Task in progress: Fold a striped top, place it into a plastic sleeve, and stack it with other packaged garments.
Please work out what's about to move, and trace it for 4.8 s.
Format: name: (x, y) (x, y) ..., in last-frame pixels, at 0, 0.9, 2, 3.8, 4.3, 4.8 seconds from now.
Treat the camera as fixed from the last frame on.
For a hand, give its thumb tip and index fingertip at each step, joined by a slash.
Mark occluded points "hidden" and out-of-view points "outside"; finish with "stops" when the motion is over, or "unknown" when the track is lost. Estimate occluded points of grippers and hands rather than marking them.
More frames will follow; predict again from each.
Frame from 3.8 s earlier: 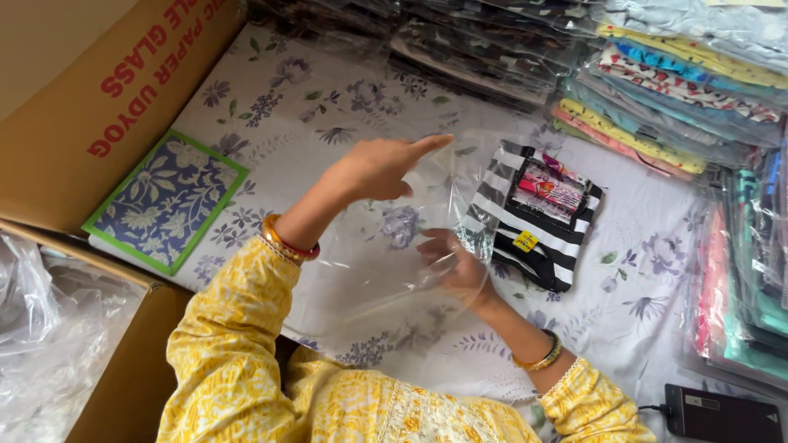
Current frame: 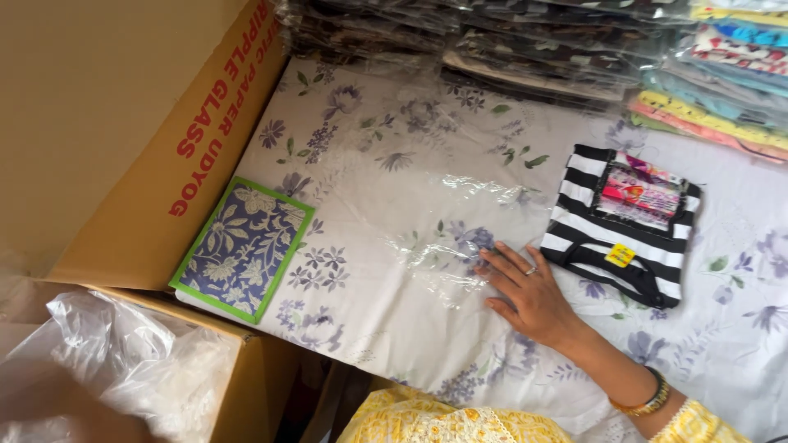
clear plastic sleeve: hidden (531, 173) (511, 244) hidden hidden hidden
left hand: (236, 253)/(241, 252) (494, 271)/(525, 250) (539, 151)/(536, 83) unknown
right hand: (486, 303)/(479, 272) (514, 288)/(532, 254) (525, 287)/(524, 231) (529, 263)/(524, 235) (531, 263)/(528, 239) (675, 209)/(689, 188)

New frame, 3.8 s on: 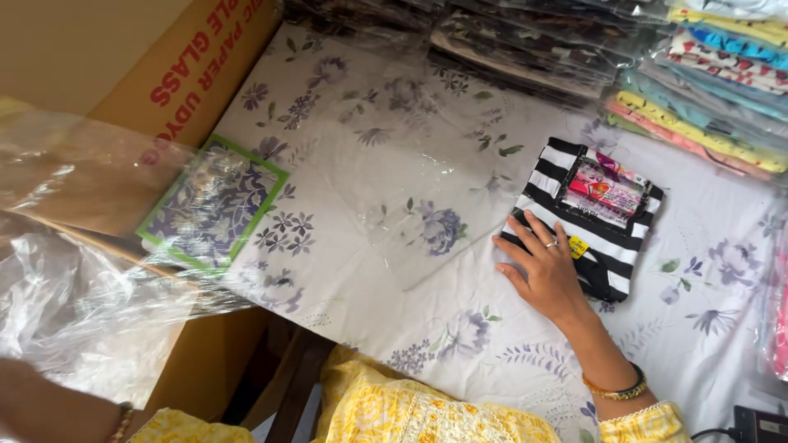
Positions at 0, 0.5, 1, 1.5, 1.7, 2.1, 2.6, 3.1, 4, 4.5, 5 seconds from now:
black and white striped top: (586, 218) (586, 218) (586, 218) (600, 220) (600, 216) (614, 201) (636, 198) (659, 198) (621, 175) (495, 258) (484, 212)
clear plastic sleeve: (400, 191) (400, 191) (400, 191) (400, 191) (400, 191) (400, 191) (400, 191) (400, 191) (424, 181) (416, 173) (458, 177)
right hand: (497, 268)/(495, 240) (499, 268)/(499, 244) (644, 231)/(659, 212) (643, 200)/(673, 166) (646, 195)/(667, 182) (662, 206)/(724, 165) (643, 224)/(670, 189) (644, 219)/(667, 186) (630, 209)/(659, 160) (542, 296)/(504, 262) (530, 260)/(531, 252)

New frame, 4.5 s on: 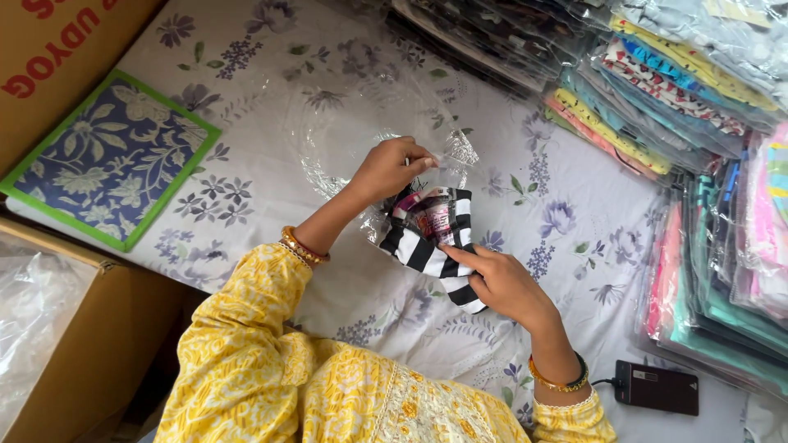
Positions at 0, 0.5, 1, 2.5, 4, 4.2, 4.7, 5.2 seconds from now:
black and white striped top: (433, 240) (420, 190) (436, 185) (424, 165) (433, 157) (433, 155) (429, 151) (433, 146)
clear plastic sleeve: (382, 148) (430, 160) (432, 168) (427, 165) (437, 167) (438, 163) (431, 158) (435, 153)
left hand: (430, 162)/(434, 162) (494, 232)/(502, 219) (475, 261)/(530, 228) (503, 288)/(520, 269) (445, 184)/(445, 136) (446, 180)/(447, 133) (396, 255)/(401, 235) (407, 248)/(367, 187)
right hand: (471, 277)/(441, 243) (458, 240)/(460, 233) (452, 229)/(454, 186) (401, 201)/(396, 149) (503, 245)/(510, 204) (533, 267)/(524, 246) (541, 149)/(546, 140) (524, 165)/(528, 146)

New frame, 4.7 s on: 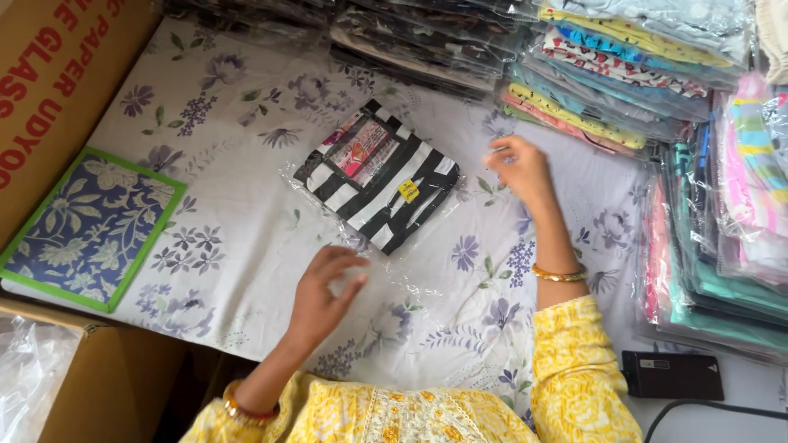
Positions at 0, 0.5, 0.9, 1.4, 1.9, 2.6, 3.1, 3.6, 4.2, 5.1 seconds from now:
black and white striped top: (377, 176) (383, 170) (386, 164) (377, 155) (367, 160) (386, 207) (386, 207) (386, 207) (386, 207) (393, 202)
clear plastic sleeve: (380, 182) (386, 177) (391, 169) (381, 159) (372, 163) (391, 208) stops
left hand: (363, 280)/(365, 260) (372, 271)/(326, 220) (351, 251)/(343, 221) (325, 225)/(322, 208) (295, 204)/(301, 196) (309, 267)/(328, 255) (398, 196)/(409, 162) (397, 198)/(409, 162) (397, 196)/(410, 160) (357, 173)/(357, 151)
right hand: (491, 154)/(495, 145) (477, 172)/(479, 153) (479, 177)/(478, 155) (466, 193)/(463, 172) (457, 191)/(458, 176) (486, 249)/(474, 239) (391, 278)/(384, 218) (393, 284)/(384, 218) (393, 281)/(383, 217) (435, 256)/(447, 205)

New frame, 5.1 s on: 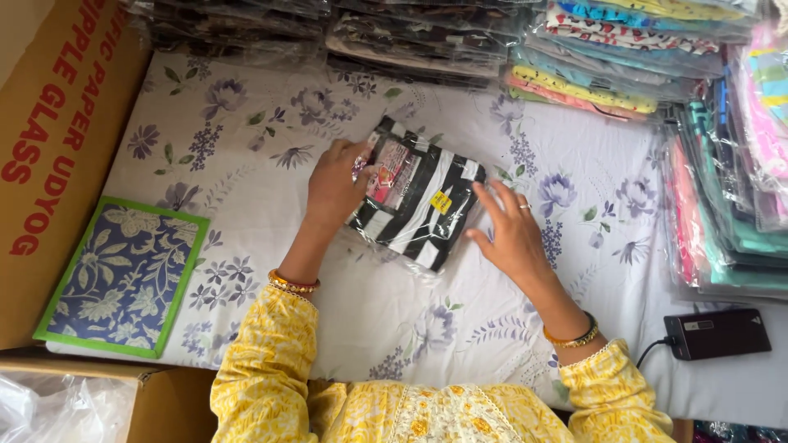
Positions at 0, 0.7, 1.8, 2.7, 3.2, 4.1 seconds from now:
black and white striped top: (412, 194) (406, 214) outside outside outside outside
clear plastic sleeve: (412, 197) (409, 216) outside outside outside outside
left hand: (372, 171)/(368, 149) (367, 186)/(351, 140) (530, 149)/(575, 132) outside outside outside
right hand: (464, 242)/(469, 189) (470, 213)/(472, 189) outside outside outside outside

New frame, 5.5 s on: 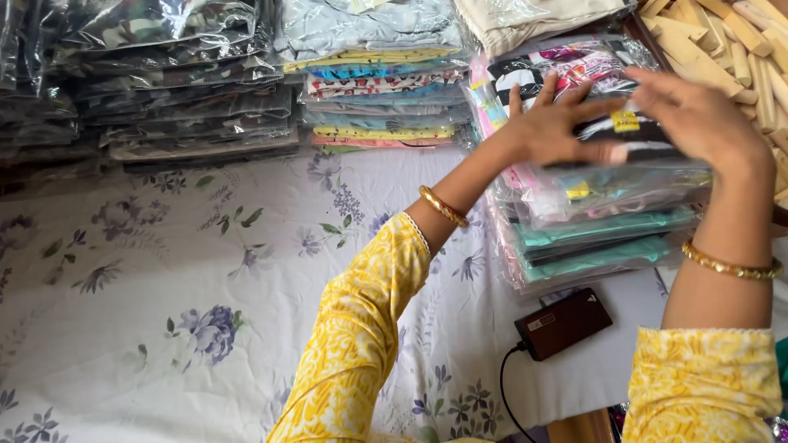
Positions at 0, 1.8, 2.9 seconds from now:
left hand: (623, 152)/(621, 84) outside outside
right hand: (631, 98)/(636, 70) (268, 331)/(245, 289) (247, 331)/(231, 293)

